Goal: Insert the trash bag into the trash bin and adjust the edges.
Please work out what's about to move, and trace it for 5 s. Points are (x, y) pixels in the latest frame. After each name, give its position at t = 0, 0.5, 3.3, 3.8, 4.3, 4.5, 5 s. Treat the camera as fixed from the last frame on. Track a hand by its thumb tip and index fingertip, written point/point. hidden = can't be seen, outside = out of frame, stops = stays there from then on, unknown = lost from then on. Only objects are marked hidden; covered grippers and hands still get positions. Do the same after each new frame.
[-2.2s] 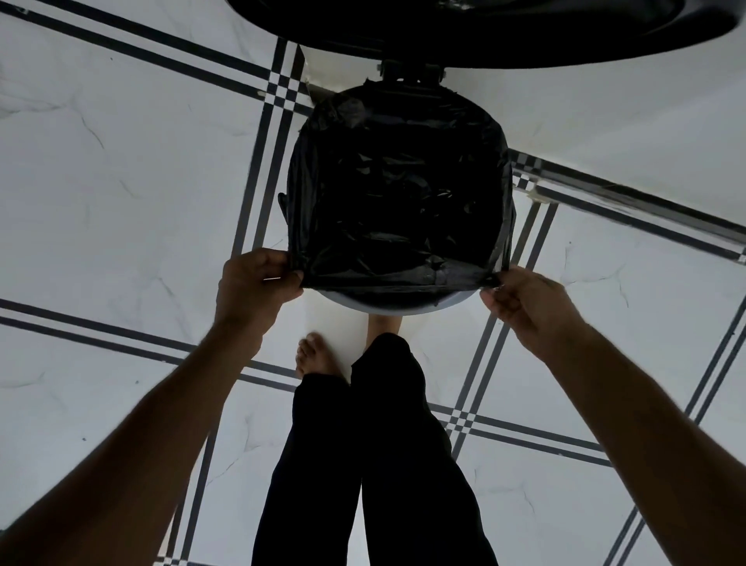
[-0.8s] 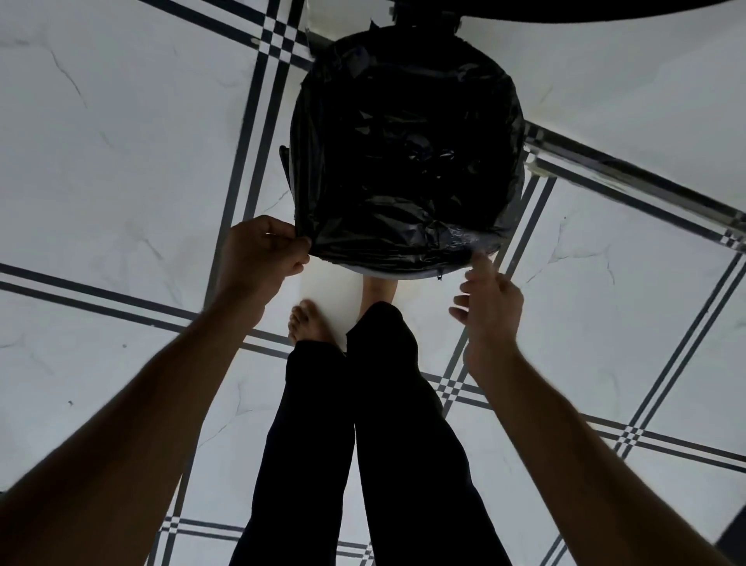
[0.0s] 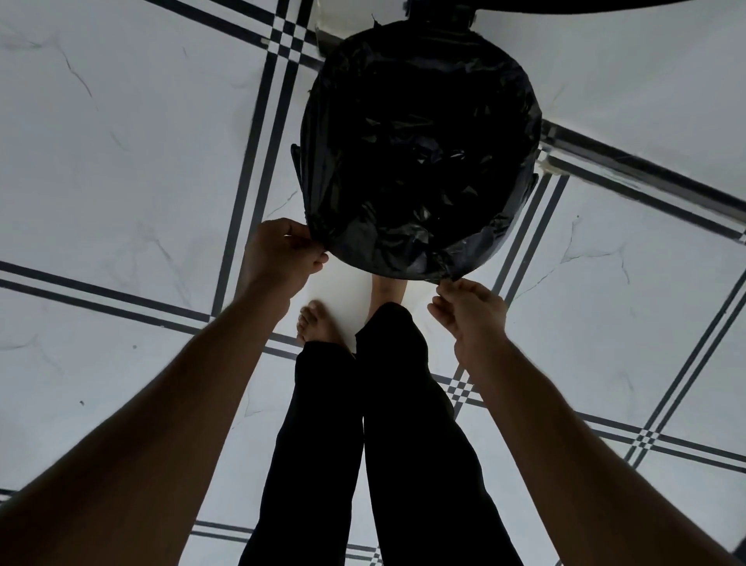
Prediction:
black trash bag: (421, 152) (417, 151) (418, 165) (425, 175) (425, 179) (431, 174) (425, 157)
left hand: (325, 241)/(319, 242) (289, 198)/(312, 210) unknown
right hand: (436, 284)/(445, 286) (493, 267)/(487, 247) (501, 206)/(533, 170) (504, 208)/(536, 170) (504, 205)/(537, 171) (520, 194)/(529, 170) (498, 87)/(501, 70)

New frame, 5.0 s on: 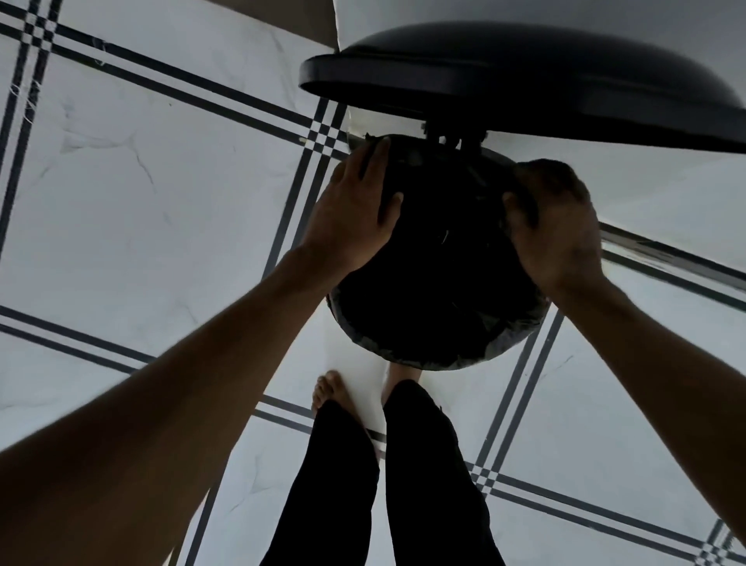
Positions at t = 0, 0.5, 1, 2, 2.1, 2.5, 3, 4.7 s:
left hand: (399, 190)/(382, 136) (397, 162)/(388, 135) (360, 146)/(380, 172) (333, 281)/(343, 277) (331, 280)/(341, 277) (317, 293)/(345, 297) (329, 326)/(366, 324) (444, 265)/(431, 260)
right hand: (511, 194)/(514, 177) (546, 172)/(541, 171) (541, 221)/(528, 206) (535, 287)/(545, 303) (535, 290)/(538, 305) (553, 310)/(519, 313) (548, 324)/(499, 317) (515, 327)/(516, 326)

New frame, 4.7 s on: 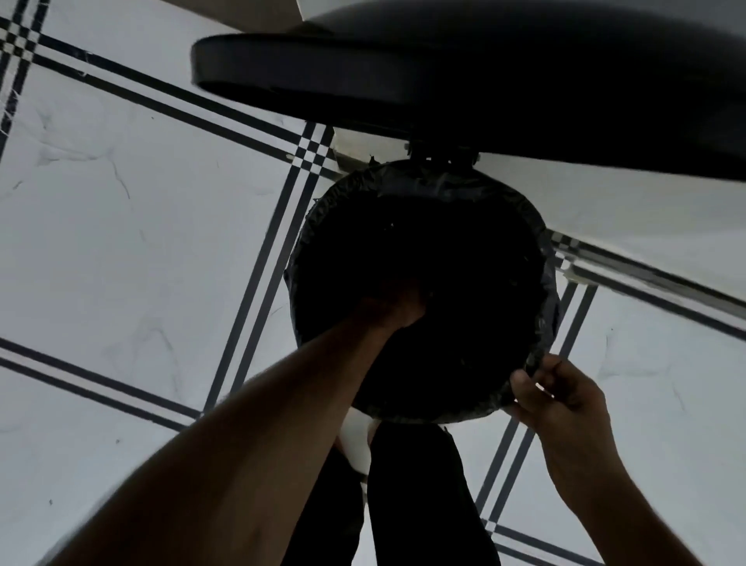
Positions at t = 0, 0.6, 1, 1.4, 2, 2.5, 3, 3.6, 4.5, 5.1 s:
left hand: (435, 297)/(422, 290) (350, 256)/(340, 195) (320, 197)/(325, 228) (267, 311)/(283, 296) (309, 375)/(329, 371) (284, 362)/(333, 361) (242, 326)/(289, 329) (263, 298)/(291, 309) (309, 223)/(316, 225) (327, 187)/(334, 190)
right hand: (513, 377)/(513, 377) (541, 290)/(586, 258) (549, 257)/(535, 232) (557, 342)/(564, 350) (511, 381)/(515, 366) (563, 360)/(540, 357) (587, 339)/(569, 330) (559, 347)/(550, 346) (546, 266)/(544, 268) (537, 213)/(517, 223)

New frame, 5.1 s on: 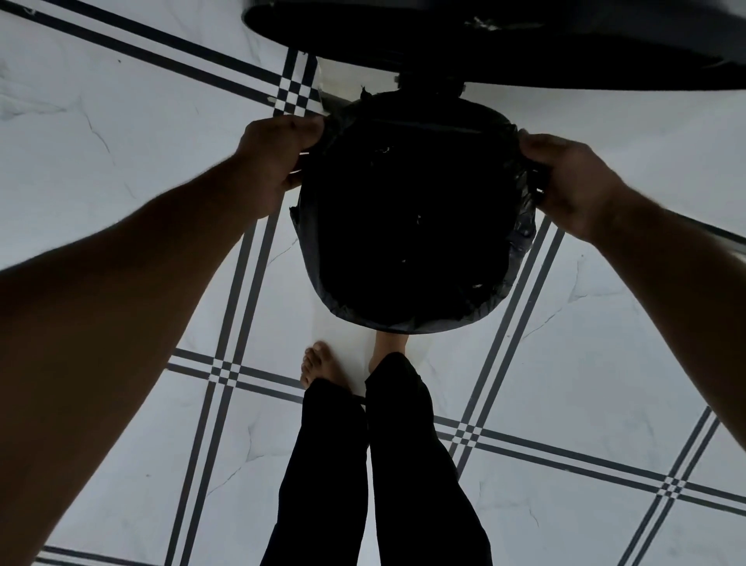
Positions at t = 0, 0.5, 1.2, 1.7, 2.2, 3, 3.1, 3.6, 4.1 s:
left hand: (325, 124)/(331, 127) (343, 99)/(355, 97) (312, 335)/(302, 331) (317, 180)/(332, 180) (305, 78)/(344, 115) (310, 263)/(314, 251) (306, 257)/(313, 247) (296, 242)/(316, 243) (287, 266)/(320, 269)
right hand: (518, 139)/(501, 150) (496, 111)/(487, 111) (472, 87)/(475, 89) (514, 119)/(517, 103) (517, 100)/(499, 127) (558, 209)/(542, 216) (548, 237)/(538, 244) (546, 248)/(512, 252) (524, 312)/(467, 308)

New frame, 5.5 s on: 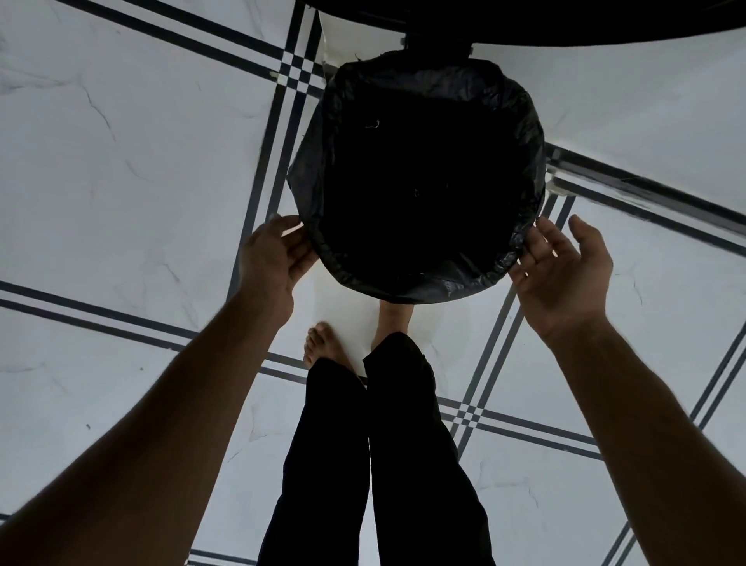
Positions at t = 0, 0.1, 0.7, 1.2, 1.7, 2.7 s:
round black bin lid: (519, 19) (519, 19) (519, 19) (519, 19) (519, 19) (433, 172)
left hand: (291, 220)/(304, 217) (277, 206)/(303, 208) (267, 187)/(316, 195) (273, 213)/(298, 218) (252, 186)/(259, 182) (374, 270)/(358, 243)
right hand: (563, 222)/(531, 219) (558, 220)/(526, 217) (552, 209)/(505, 205) (566, 228)/(522, 230) (593, 218)/(582, 211) (523, 284)/(534, 249)

